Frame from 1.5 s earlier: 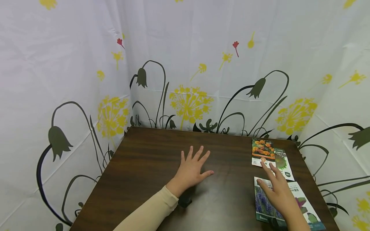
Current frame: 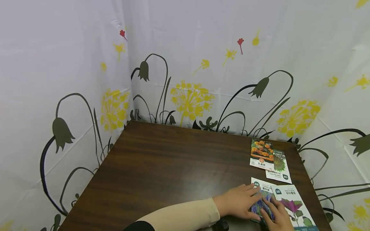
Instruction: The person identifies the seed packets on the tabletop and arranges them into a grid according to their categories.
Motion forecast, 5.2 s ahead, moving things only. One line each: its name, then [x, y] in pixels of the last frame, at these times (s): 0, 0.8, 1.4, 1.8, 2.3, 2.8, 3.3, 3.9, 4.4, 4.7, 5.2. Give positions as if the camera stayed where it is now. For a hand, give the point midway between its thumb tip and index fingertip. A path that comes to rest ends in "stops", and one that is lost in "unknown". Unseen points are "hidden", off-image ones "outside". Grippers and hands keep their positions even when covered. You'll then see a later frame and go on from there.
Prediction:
lavender seed packet: [264, 200] [262, 201] [253, 195] [251, 194] [237, 186] [230, 183] [224, 180] [215, 176] [209, 173] [205, 170] [198, 164]
left hand: [253, 205] [249, 206] [242, 204] [240, 200] [227, 194] [224, 191] [216, 189] [208, 184] [203, 181] [198, 179] [191, 170]
right hand: [253, 202] [250, 207] [242, 206] [242, 205] [229, 197] [223, 192] [217, 191] [208, 185] [203, 181] [198, 178] [191, 172]

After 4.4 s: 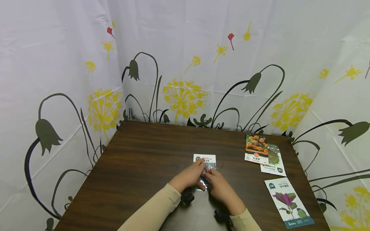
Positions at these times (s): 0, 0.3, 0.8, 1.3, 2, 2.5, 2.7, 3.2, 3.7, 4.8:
lavender seed packet: [205, 171] [200, 169] [193, 162] [186, 156] [181, 150] [180, 147] [180, 145] stops
left hand: [199, 179] [194, 177] [187, 169] [180, 159] [177, 152] [176, 148] [175, 147] [175, 145] [177, 145] [180, 145]
right hand: [199, 179] [194, 176] [187, 170] [180, 162] [173, 155] [171, 152] [171, 150] [171, 149] [177, 152] [210, 164]

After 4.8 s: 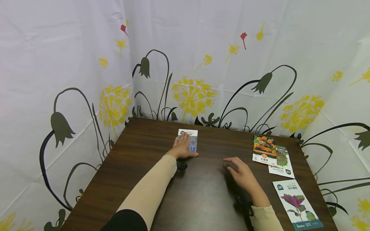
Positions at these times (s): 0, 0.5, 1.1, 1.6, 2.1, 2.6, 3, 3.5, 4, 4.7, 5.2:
purple-leaf plant seed packet: [297, 203] [297, 203] [297, 203] [295, 203] [294, 203] [289, 203] [285, 202] [278, 202] [271, 200] [257, 195] [247, 186]
right hand: [217, 163] [238, 173] [271, 184] [283, 196] [280, 198] [275, 198] [272, 199] [268, 200] [261, 198] [247, 193] [237, 185]

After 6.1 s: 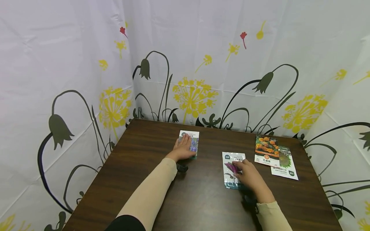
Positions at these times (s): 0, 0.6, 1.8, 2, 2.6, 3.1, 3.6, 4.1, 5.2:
purple-leaf plant seed packet: [235, 169] [228, 161] [216, 150] stops
right hand: [226, 168] [219, 160] [206, 155] [205, 154] [204, 154] [209, 151] [227, 147] [250, 149] [247, 152]

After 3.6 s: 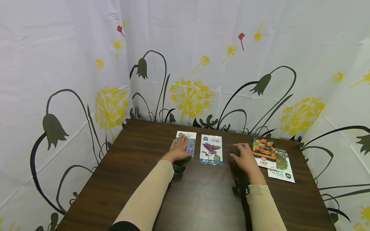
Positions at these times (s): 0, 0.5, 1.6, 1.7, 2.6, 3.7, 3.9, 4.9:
orange marigold seed packet: [264, 153] [264, 152] [259, 152] [259, 151] [254, 156] [248, 166] [247, 167] [238, 180]
right hand: [224, 149] [247, 150] [244, 154] [244, 154] [239, 159] [232, 170] [232, 172] [224, 187]

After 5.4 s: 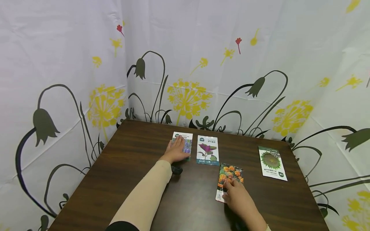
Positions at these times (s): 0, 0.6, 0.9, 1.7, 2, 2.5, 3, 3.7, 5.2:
orange marigold seed packet: [230, 184] [212, 189] [201, 189] [187, 188] [181, 189] [175, 189] [173, 186] stops
right hand: [216, 190] [199, 197] [190, 195] [176, 194] [172, 193] [171, 195] [168, 195] [181, 177] [257, 157]

